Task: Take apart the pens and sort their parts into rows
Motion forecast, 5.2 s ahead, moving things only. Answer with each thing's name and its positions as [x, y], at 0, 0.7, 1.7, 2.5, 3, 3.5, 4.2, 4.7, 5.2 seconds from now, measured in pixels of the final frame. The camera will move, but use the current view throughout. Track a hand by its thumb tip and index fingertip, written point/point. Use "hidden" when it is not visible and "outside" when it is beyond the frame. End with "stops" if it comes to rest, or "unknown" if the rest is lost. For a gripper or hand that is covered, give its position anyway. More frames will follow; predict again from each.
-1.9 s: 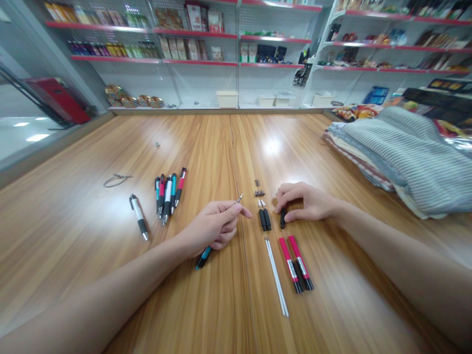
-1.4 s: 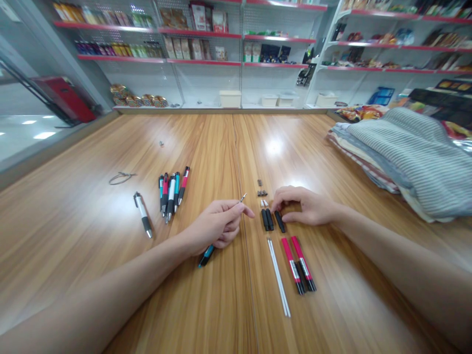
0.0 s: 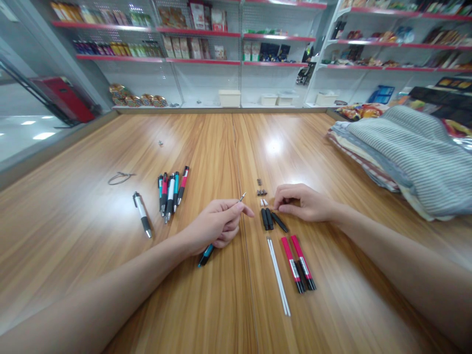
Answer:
teal pen barrel: [206, 255] [207, 254] [207, 255] [207, 255] [196, 262] [199, 260] [203, 258] stops
white ink refill: [240, 201] [240, 201] [240, 201] [240, 200] [247, 206] [254, 212] [253, 206] stops
small metal spring: [243, 197] [243, 196] [243, 197] [243, 197] [255, 224] [274, 185] [269, 180] [266, 181] [263, 182]
left hand: [245, 205]/[252, 215] [246, 205]/[252, 215] [245, 204]/[252, 215] [246, 204]/[251, 217] [260, 230]/[263, 244] [255, 219]/[262, 233] [252, 213]/[260, 226] stops
right hand: [280, 213]/[279, 213] [281, 217]/[294, 223] [278, 215]/[284, 228] [277, 212]/[284, 223] [264, 225]/[253, 222] [280, 187]/[276, 187] [273, 180]/[276, 184] [274, 181]/[272, 179] [270, 183]/[266, 184]

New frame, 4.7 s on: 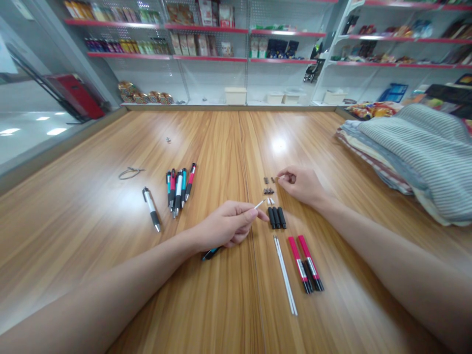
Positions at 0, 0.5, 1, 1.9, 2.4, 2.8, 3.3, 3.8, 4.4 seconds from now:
white ink refill: [260, 205] [259, 204] [259, 204] [259, 209] [260, 201] [262, 198] [252, 233] [259, 258] [272, 265]
left hand: [259, 211]/[267, 224] [258, 210]/[267, 223] [258, 210]/[267, 224] [259, 214]/[264, 230] [258, 211]/[265, 226] [259, 212]/[264, 230] [262, 214]/[260, 228] [265, 240]/[253, 257] [268, 259]/[275, 260]
right hand: [281, 179]/[278, 177] [277, 182]/[273, 183] [275, 182]/[272, 183] [264, 208]/[264, 210] [268, 191]/[268, 193] [274, 179]/[274, 186] [263, 207]/[265, 210] [283, 172]/[282, 184] [285, 169]/[282, 180]

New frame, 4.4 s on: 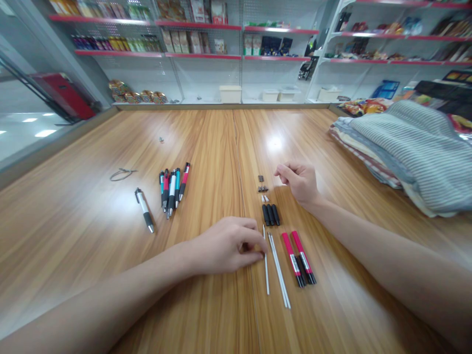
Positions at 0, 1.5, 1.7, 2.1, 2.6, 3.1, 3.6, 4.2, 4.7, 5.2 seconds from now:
teal pen barrel: hidden hidden hidden hidden hidden hidden hidden hidden [231, 224] [257, 189]
white ink refill: [266, 262] [272, 277] [273, 278] [273, 275] [274, 272] stops
left hand: [262, 256]/[269, 257] [271, 277]/[260, 266] [277, 294]/[260, 265] [281, 318]/[264, 268] [280, 312]/[263, 271] [281, 314]/[266, 267] [283, 313]/[272, 257] [259, 232]/[265, 223] [232, 199]/[235, 186] [245, 199]/[253, 203]
right hand: [279, 166]/[276, 177] [277, 168]/[275, 179] [277, 168]/[275, 179] [276, 168]/[275, 179] [276, 169]/[275, 179] [276, 169]/[275, 179] [276, 169]/[275, 179] [277, 170]/[274, 180] [248, 231]/[232, 234] [263, 181]/[260, 182]

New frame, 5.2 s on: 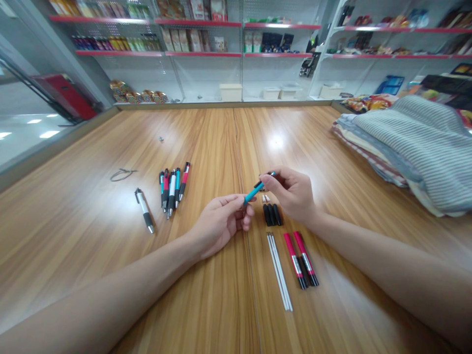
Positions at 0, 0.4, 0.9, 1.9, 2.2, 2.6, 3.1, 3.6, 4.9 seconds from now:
teal pen barrel: [258, 189] [258, 189] [236, 179] [231, 176] [231, 176] [229, 175] [229, 176] [230, 176] [236, 180]
left hand: [245, 199]/[253, 203] [247, 199]/[254, 207] [239, 194]/[242, 202] [231, 190]/[233, 195] [231, 190]/[235, 193] [229, 190]/[234, 193] [229, 189]/[233, 193] [228, 188]/[234, 195] [232, 191]/[238, 198]
right hand: [264, 180]/[260, 181] [263, 180]/[260, 178] [242, 216]/[245, 213] [273, 198]/[277, 198] [274, 194]/[281, 198] [281, 200]/[280, 198] [279, 203]/[278, 199] [276, 202]/[274, 198] [274, 202]/[274, 200]

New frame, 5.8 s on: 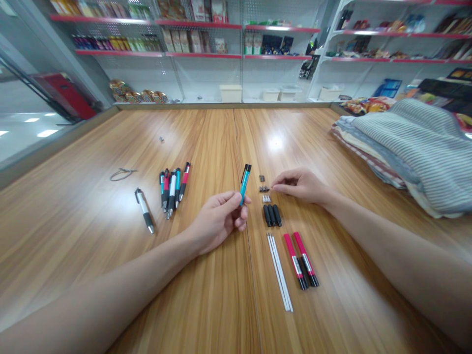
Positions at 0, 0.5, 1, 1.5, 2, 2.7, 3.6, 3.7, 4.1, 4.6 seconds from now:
teal pen barrel: [244, 184] [262, 203] [262, 198] [264, 197] [290, 174] [260, 204] [318, 228] [321, 239] [324, 251] [322, 257]
left hand: [243, 195]/[249, 203] [252, 206]/[254, 208] [251, 202]/[249, 220] [257, 212]/[255, 228] [257, 211]/[259, 224] [249, 200]/[255, 207] [245, 197]/[250, 199] stops
right hand: [274, 190]/[271, 188] [268, 200]/[261, 198] [267, 191]/[263, 194] [264, 188]/[260, 191] [288, 162]/[292, 171] [261, 209]/[258, 203] [323, 233]/[329, 240] [323, 242]/[331, 248] [320, 245]/[330, 255] [318, 250]/[322, 256]

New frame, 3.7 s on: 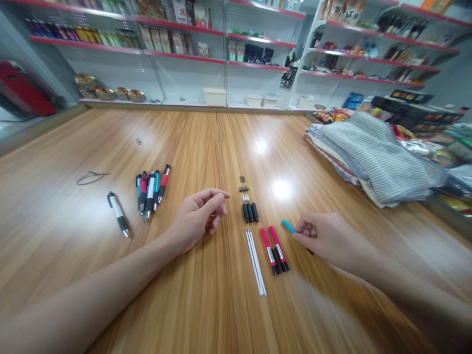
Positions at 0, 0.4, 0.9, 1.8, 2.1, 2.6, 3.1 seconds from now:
teal pen barrel: [294, 232] [296, 242] [294, 248] [295, 247] [295, 247] [291, 250] [288, 250]
right hand: [295, 234]/[301, 239] [292, 237]/[301, 246] [290, 242]/[295, 247] [291, 240]/[296, 246] [292, 242]/[293, 242] [289, 245]/[281, 230] [287, 245]/[279, 228]

